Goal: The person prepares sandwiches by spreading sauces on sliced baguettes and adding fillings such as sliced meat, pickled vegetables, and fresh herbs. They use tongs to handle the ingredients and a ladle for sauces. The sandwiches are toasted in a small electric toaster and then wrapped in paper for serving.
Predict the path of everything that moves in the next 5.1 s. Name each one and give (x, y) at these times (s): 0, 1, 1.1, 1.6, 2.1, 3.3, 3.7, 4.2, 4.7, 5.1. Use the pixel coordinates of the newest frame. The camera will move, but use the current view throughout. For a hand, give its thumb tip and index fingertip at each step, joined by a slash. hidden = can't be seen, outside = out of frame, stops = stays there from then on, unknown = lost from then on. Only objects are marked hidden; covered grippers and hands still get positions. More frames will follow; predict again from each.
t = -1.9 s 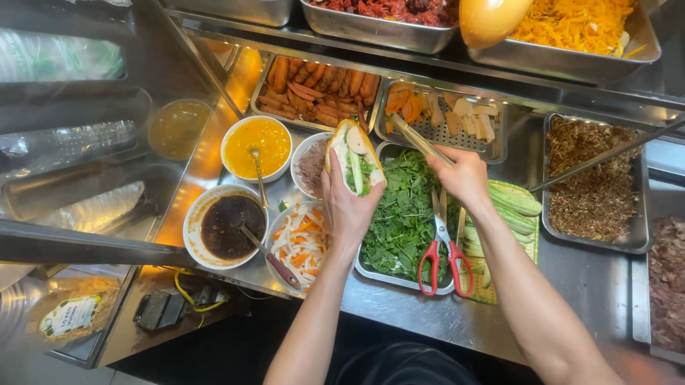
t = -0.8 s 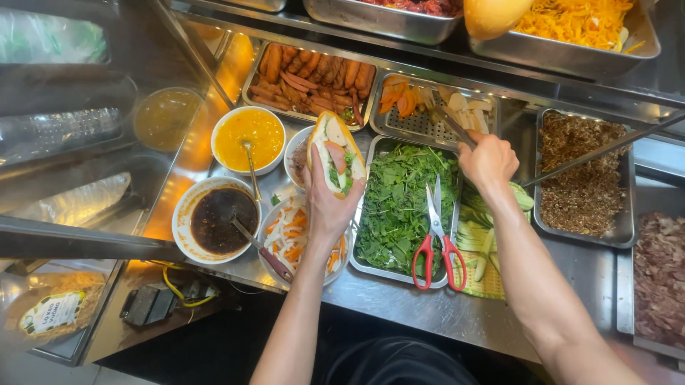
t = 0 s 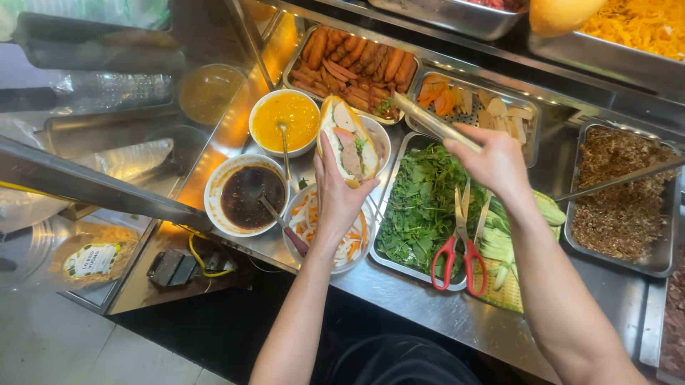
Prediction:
filled baguette sandwich: (349, 142) (465, 154) (516, 178) outside outside outside outside outside outside outside
metal tongs: (437, 124) (518, 219) (601, 256) outside outside outside outside outside outside outside
left hand: (378, 185)/(317, 129) (479, 209)/(441, 135) (521, 236)/(492, 156) outside/(670, 283) outside outside outside outside outside outside
right hand: (442, 145)/(453, 127) (521, 254)/(544, 227) (601, 296)/(633, 271) outside outside outside outside outside outside outside

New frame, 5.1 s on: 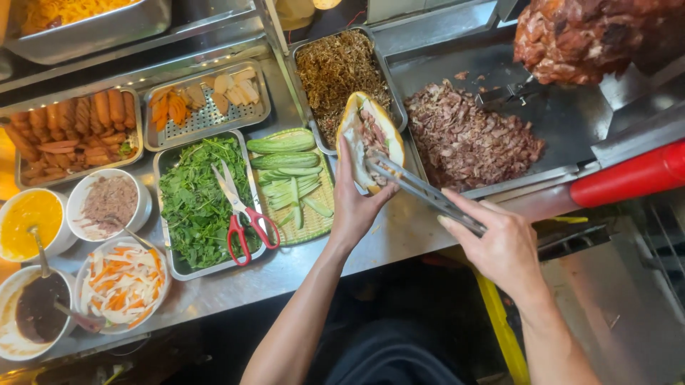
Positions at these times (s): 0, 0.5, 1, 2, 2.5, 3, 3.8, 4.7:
filled baguette sandwich: (370, 141) (237, 200) outside outside outside outside outside outside
metal tongs: (426, 194) (326, 155) outside outside outside outside outside (116, 273)
portion of chopped roast meat: (372, 135) (239, 200) outside outside outside outside hidden hidden
left hand: (398, 183)/(338, 134) (273, 226)/(200, 199) outside outside outside outside outside outside
right hand: (446, 223)/(446, 190) (358, 191)/(351, 156) outside outside outside outside outside (136, 282)/(128, 265)

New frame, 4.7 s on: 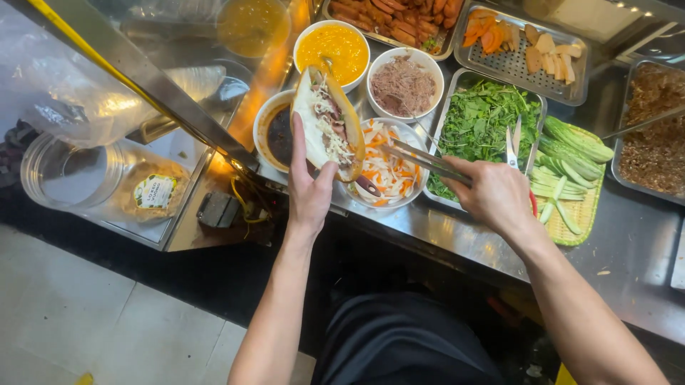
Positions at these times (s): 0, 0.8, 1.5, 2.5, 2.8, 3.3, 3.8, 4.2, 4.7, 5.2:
filled baguette sandwich: (327, 123) (375, 130) (370, 126) (366, 122) (363, 127) (374, 135) (313, 162) (276, 202) (276, 200) (285, 173)
metal tongs: (430, 161) (452, 150) (461, 160) (431, 166) (423, 164) (438, 145) (491, 161) (498, 179) stops
sauce ladle with brown handle: (358, 179) (358, 179) (358, 179) (358, 179) (358, 179) (358, 179) (343, 168) (331, 159) (338, 126) (355, 118)
clump of pale shredded filling: (332, 134) (388, 151) hidden hidden hidden (390, 153) (331, 182) (293, 217) (292, 216) (299, 188)
portion of pickled carrot and radish: (385, 148) (367, 115) (365, 136) (361, 134) (362, 135) (371, 142) (310, 173) (271, 211) (272, 209) (279, 179)
left hand: (332, 167)/(294, 113) (387, 172)/(344, 122) (383, 170)/(340, 119) (386, 171)/(333, 117) (388, 175)/(329, 125) (391, 182)/(334, 133) (335, 208)/(278, 166) (304, 243)/(243, 203) (297, 243)/(242, 201) (302, 213)/(255, 171)
right hand: (450, 182)/(444, 161) (472, 185)/(474, 155) (487, 194)/(489, 161) (453, 208)/(461, 173) (440, 204)/(448, 173) (448, 182)/(465, 149) (481, 179)/(496, 162) (356, 168)/(368, 144) (372, 109)/(368, 98) (428, 91)/(420, 87)

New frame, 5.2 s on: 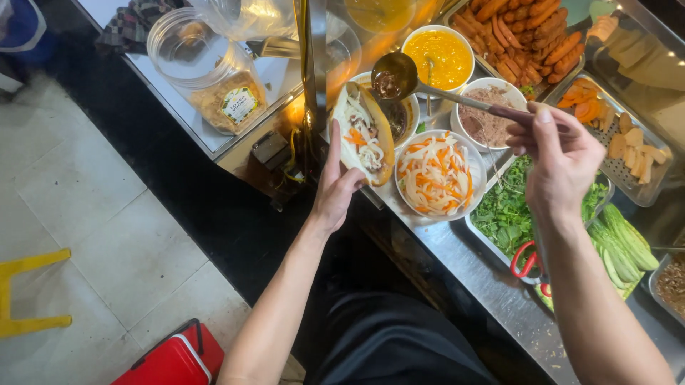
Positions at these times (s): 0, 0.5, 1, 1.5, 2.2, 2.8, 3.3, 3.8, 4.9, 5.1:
filled baguette sandwich: (363, 134) (374, 110) (387, 128) (358, 128) (605, 240) outside outside outside outside outside
sauce ladle with brown handle: (471, 103) (480, 141) (476, 100) (452, 134) (477, 189) hidden hidden hidden hidden hidden
clump of pale shredded filling: (369, 153) (379, 153) (391, 152) hidden hidden hidden hidden hidden hidden hidden
portion of pickled carrot and radish: (355, 137) (364, 134) (374, 130) (348, 131) (586, 235) hidden hidden hidden hidden hidden
left hand: (362, 175)/(336, 120) (373, 148)/(347, 88) (375, 178)/(353, 106) (348, 174)/(328, 109) (546, 279)/(580, 204) outside outside outside outside outside
right hand: (539, 113)/(530, 107) (562, 159)/(554, 147) (546, 153)/(546, 135) (463, 171)/(468, 158) (620, 303)/(619, 271) outside outside outside outside outside

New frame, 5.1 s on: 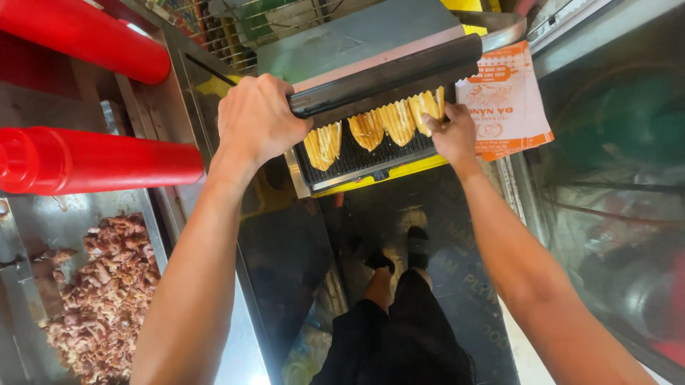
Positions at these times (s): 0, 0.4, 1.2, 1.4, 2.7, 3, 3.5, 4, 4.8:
filled baguette sandwich: (426, 109) (420, 112) (412, 115) (412, 114) hidden hidden hidden hidden hidden
steel sandwich press lid: (366, 53) (365, 53) (364, 62) (362, 59) (362, 102) stops
white and orange paper bag: (503, 101) (503, 101) (503, 101) (503, 101) (498, 105) (505, 105) (446, 170) outside outside
left hand: (295, 124)/(292, 123) (296, 127)/(291, 124) (308, 141)/(298, 137) (302, 138)/(297, 135) (362, 220)/(351, 194) (457, 157)/(450, 170) (453, 206)/(437, 187) outside outside
right hand: (423, 118)/(437, 107) (424, 121)/(435, 107) (414, 115)/(425, 116) (414, 115)/(428, 114) (513, 139)/(526, 143) (550, 129)/(544, 138) (451, 164)/(454, 150) outside outside

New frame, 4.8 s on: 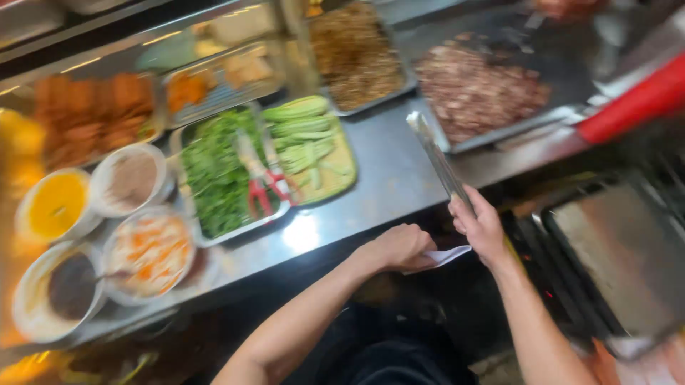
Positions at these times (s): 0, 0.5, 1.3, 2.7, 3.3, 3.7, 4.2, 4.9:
metal tongs: (442, 169) (626, 321) (551, 247) (653, 301) (509, 169) (456, 103) (462, 110) (469, 120)
steel sandwich press lid: (621, 262) (614, 255) outside (623, 242) stops
white and orange paper bag: (441, 257) (511, 264) outside (567, 115) (405, 136) (383, 124) (369, 116) (392, 119)
toasted ridged baguette sandwich: hidden hidden (568, 214) (558, 225) (409, 147) (394, 131) (374, 120) (389, 134)
left hand: (438, 264)/(427, 258) (513, 256)/(516, 250) outside (575, 140)/(560, 148) (392, 128)/(397, 123) (376, 106)/(379, 119) (366, 82)/(358, 106) (379, 116)/(363, 133)
right hand: (456, 201)/(450, 187) (612, 349)/(583, 340) (535, 259)/(531, 256) outside/(675, 317) (542, 195)/(529, 176) (456, 108)/(466, 94) (373, 78)/(372, 82) (387, 90)/(383, 78)

